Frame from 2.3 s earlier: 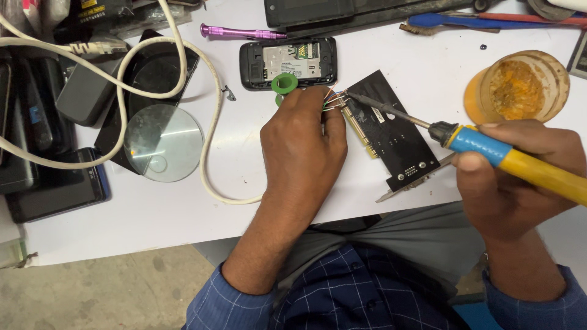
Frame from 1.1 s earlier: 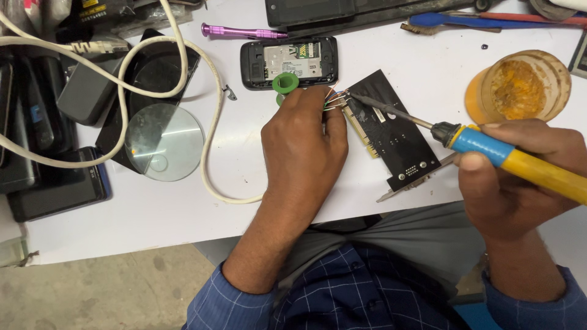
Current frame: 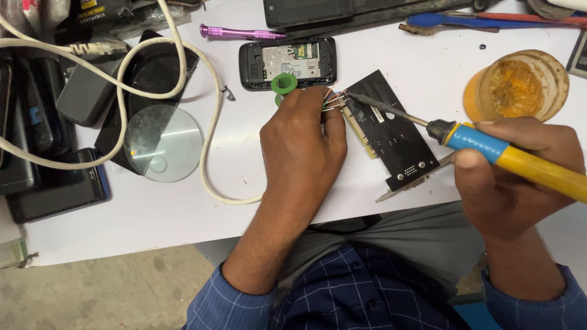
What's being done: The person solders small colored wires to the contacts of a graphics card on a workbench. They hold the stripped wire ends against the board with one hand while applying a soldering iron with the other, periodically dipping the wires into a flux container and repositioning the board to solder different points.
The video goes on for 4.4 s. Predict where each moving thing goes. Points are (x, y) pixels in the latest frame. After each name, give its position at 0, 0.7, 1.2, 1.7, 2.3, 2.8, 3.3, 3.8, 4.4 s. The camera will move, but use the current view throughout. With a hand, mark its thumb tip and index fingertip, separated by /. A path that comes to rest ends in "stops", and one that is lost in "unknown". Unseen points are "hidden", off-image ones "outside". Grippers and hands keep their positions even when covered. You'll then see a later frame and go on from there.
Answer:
yellow and blue soldering iron: (474, 142) (475, 144) (481, 144) (516, 136) (532, 126) (539, 109) (543, 99) (555, 101) (557, 101)
white cable with colored wire ends: (182, 42) (183, 42) (185, 42) (180, 31) (180, 8) outside outside outside outside
left hand: (332, 106)/(330, 98) (333, 105)/(331, 98) (334, 103)/(332, 96) (337, 98)/(334, 94) (345, 84)/(340, 77) (350, 69)/(342, 60) (351, 57)/(343, 51) (356, 62)/(348, 57) (353, 67)/(347, 68)
right hand: (462, 147)/(497, 128) (463, 148)/(498, 128) (470, 148)/(503, 128) (510, 143)/(528, 119) (525, 126)/(551, 108) (533, 104)/(554, 88) (538, 91)/(546, 78) (551, 94)/(565, 78) (551, 96)/(570, 79)

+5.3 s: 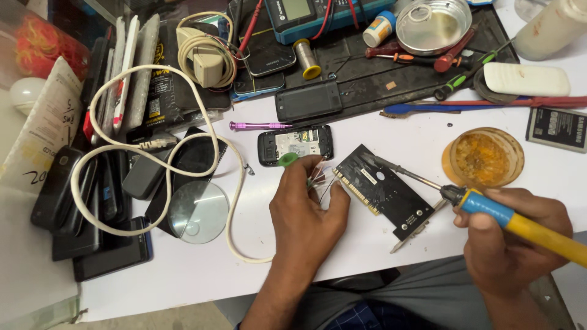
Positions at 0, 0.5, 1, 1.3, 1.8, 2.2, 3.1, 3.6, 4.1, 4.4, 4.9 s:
yellow and blue soldering iron: (486, 209) (512, 227) (398, 212) (347, 218) (351, 217) (384, 212) (379, 243) (382, 213) (377, 214) (405, 221) (416, 207)
white cable with colored wire ends: (212, 136) (214, 149) (193, 166) (168, 176) (157, 178) (156, 173) (157, 178) (157, 174) (161, 172) stops
black graphics card: (383, 192) (383, 192) (383, 192) (383, 192) (383, 192) (383, 192) (383, 192) (383, 192) (383, 192) (358, 200) (348, 215)
left hand: (337, 183)/(320, 161) (339, 191)/(334, 183) (336, 216)/(327, 210) (321, 233)/(318, 216) (316, 248)/(302, 248) (314, 242)/(316, 235) (323, 258)/(322, 248) (322, 262)/(321, 255) (323, 264)/(323, 253) (326, 259)/(327, 250) (332, 258)/(333, 249)
right hand: (479, 209)/(501, 197) (506, 235)/(531, 215) (372, 230)/(381, 222) (331, 234)/(328, 230) (330, 239)/(337, 230) (352, 233)/(365, 223) (357, 249)/(355, 255) (359, 252)/(378, 221) (358, 248)/(372, 225) (365, 248)/(385, 236) (390, 244)/(421, 216)

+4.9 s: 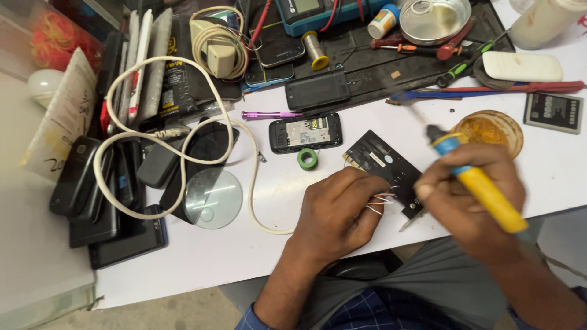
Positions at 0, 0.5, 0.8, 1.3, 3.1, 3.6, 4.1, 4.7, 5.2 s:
yellow and blue soldering iron: (451, 153) (559, 117) (555, 114) (479, 148) (432, 173) hidden hidden hidden (495, 241)
white cable with colored wire ends: (226, 120) (230, 116) (233, 119) (237, 123) (205, 136) (213, 113) (223, 117) (212, 152) (177, 208)
black graphics card: (385, 168) (355, 278) stops
round orange flux container: (489, 134) (489, 134) (485, 139) (421, 173) (396, 182) hidden hidden hidden (476, 222)
left hand: (379, 198)/(383, 186) (371, 189)/(374, 179) (375, 186)/(377, 179) (385, 193)/(388, 183) (348, 197)/(346, 182) (355, 156)/(349, 147) (355, 160)/(344, 151) (360, 170)/(345, 143) (308, 250)/(309, 240)
right hand: (426, 189)/(457, 159) (468, 169)/(540, 119) (472, 168)/(542, 112) (421, 210)/(466, 157) (383, 216)/(412, 184) (292, 172)/(307, 133) (279, 186)/(288, 161) (365, 189)/(368, 171) (522, 267)/(502, 238)

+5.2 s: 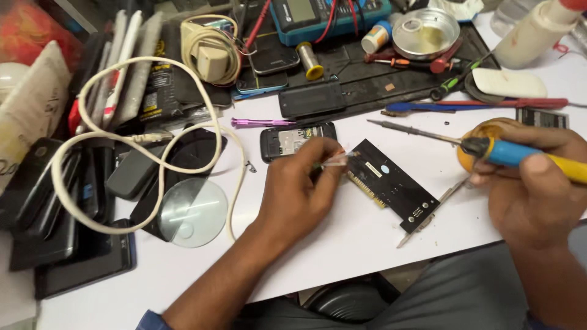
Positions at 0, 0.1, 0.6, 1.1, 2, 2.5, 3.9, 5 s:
yellow and blue soldering iron: (510, 154) (512, 164) (531, 169) (525, 177) (551, 178) (509, 184) (525, 128) (537, 165)
white cable with colored wire ends: (216, 126) (220, 119) (216, 123) (215, 127) (208, 125) (211, 127) (232, 123) (232, 123)
green solder spool: (329, 109) (329, 109) (329, 109) (329, 109) (329, 109) (329, 109) (269, 146) (374, 159)
left hand: (342, 164)/(341, 158) (344, 159)/(340, 152) (337, 164)/(332, 167) (326, 157)/(321, 164) (319, 154)/(316, 158) (321, 159)/(317, 159) (280, 148)/(277, 127) (395, 170)/(400, 133)
right hand: (538, 167)/(515, 154) (535, 176)/(513, 159) (558, 180)/(526, 174) (554, 187)/(525, 180) outside/(536, 200) (561, 197)/(513, 184) (558, 168)/(548, 175) (570, 170)/(534, 184)

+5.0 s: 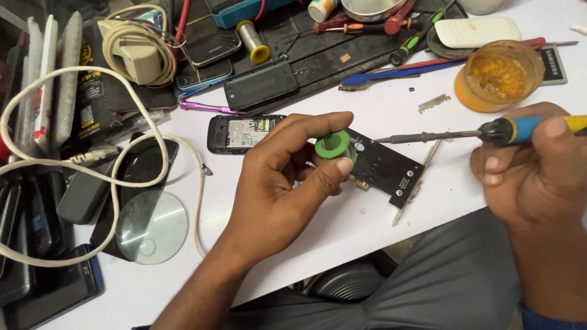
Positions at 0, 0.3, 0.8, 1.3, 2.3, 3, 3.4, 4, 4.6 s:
green solder spool: (335, 149) (334, 150) (336, 151) (336, 151) (280, 72) (331, 63) stops
black phone with open back: (248, 134) (248, 134) (248, 134) (248, 134) (248, 134) (248, 153) (248, 160) (252, 164) (229, 116)
purple screwdriver: (209, 108) (209, 108) (209, 108) (209, 108) (209, 108) (209, 108) (209, 108) (203, 131) (210, 100)
left hand: (346, 167)/(350, 122) (346, 169)/(350, 123) (347, 168)/(351, 124) (347, 168)/(352, 128) (279, 84)/(262, 39) (223, 166)/(222, 160) (234, 186)/(225, 166) (253, 194)/(237, 140) (242, 142)/(215, 129)

